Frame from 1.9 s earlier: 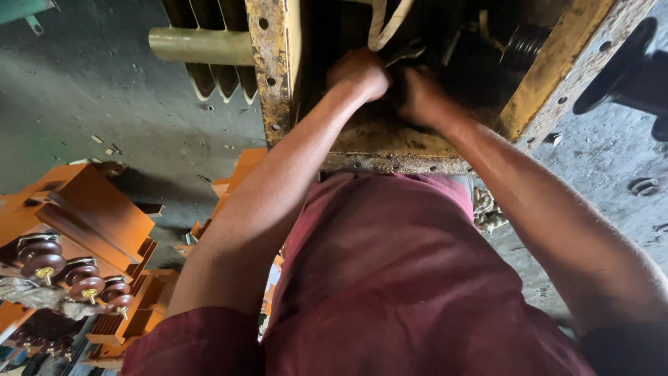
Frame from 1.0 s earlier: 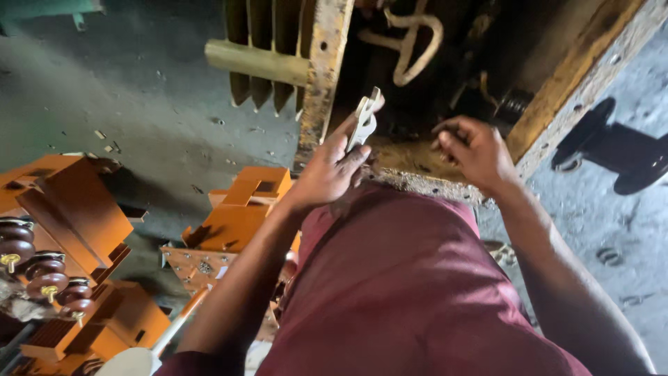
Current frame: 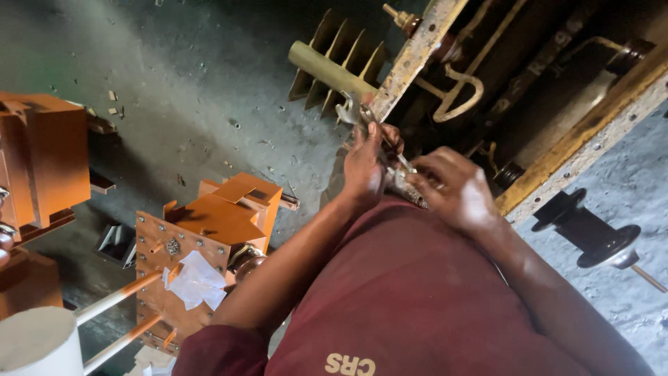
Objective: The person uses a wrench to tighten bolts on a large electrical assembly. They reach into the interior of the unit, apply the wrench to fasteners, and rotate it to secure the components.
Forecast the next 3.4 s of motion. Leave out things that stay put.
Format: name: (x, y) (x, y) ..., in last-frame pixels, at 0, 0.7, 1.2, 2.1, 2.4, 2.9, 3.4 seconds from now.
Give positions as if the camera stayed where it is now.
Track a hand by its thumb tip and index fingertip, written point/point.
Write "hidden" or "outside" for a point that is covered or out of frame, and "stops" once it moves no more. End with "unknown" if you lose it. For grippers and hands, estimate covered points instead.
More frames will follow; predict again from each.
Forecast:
dark steel open-ended wrench: (399, 159) (440, 108) (456, 176) (461, 180) (464, 181) stops
bunch of silver wrenches: (355, 117) (384, 112) (381, 82) (391, 79) (395, 80) (400, 81) (403, 81)
left hand: (376, 122)/(383, 111) (401, 133)/(381, 99) (380, 81)/(373, 64) (391, 90)/(379, 61) (394, 90)/(386, 67) (394, 89)/(391, 71) (393, 90)/(393, 71)
right hand: (406, 179)/(412, 158) (446, 145)/(440, 126) (461, 180)/(463, 177) (465, 187)/(464, 175) (472, 190)/(468, 179) (469, 186)/(473, 181) (471, 185)/(475, 179)

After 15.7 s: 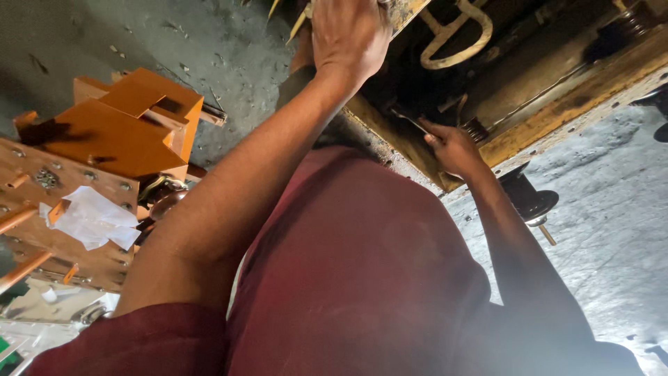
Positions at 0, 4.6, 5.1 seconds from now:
right hand: (427, 138)/(423, 121) (427, 146)/(424, 135) (418, 137)/(417, 125)

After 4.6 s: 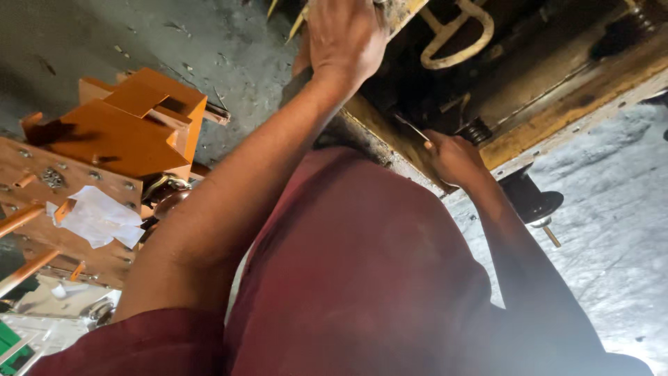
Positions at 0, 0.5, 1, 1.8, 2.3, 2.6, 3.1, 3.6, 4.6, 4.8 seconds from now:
dark steel open-ended wrench: (422, 135) (419, 131) (425, 132) (408, 131) (427, 136) (420, 130) (414, 131) (415, 134) (419, 127) (419, 126)
right hand: (429, 146)/(426, 135) (421, 136)/(420, 124) (428, 140)/(427, 137) (409, 134)/(413, 140) (431, 148)/(433, 144) (428, 142)/(422, 122) (417, 138)/(415, 120) (419, 137)/(422, 146) (424, 132)/(422, 121) (424, 131)/(423, 122)

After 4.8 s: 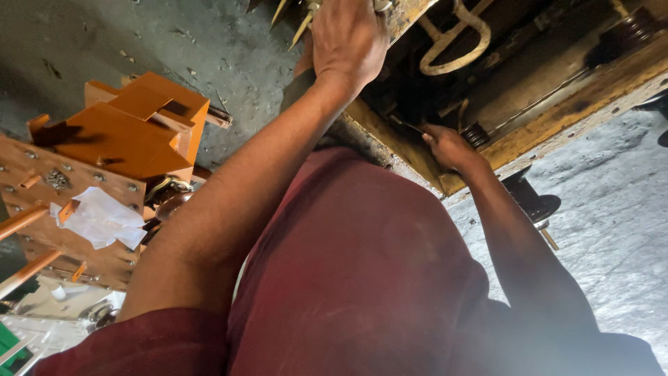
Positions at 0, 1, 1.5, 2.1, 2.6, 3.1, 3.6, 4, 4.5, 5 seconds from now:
dark steel open-ended wrench: (419, 131) (426, 140) (423, 132) (412, 133) (423, 137) (434, 133) (417, 134) (415, 136) (418, 142) (421, 130)
right hand: (424, 135)/(423, 126) (431, 144)/(432, 140) (426, 137)/(426, 128) (415, 138)/(421, 144) (427, 143)/(429, 141) (434, 139)/(439, 134) (423, 143)/(417, 127) (419, 138)/(421, 138) (419, 148)/(424, 153) (428, 137)/(427, 127)

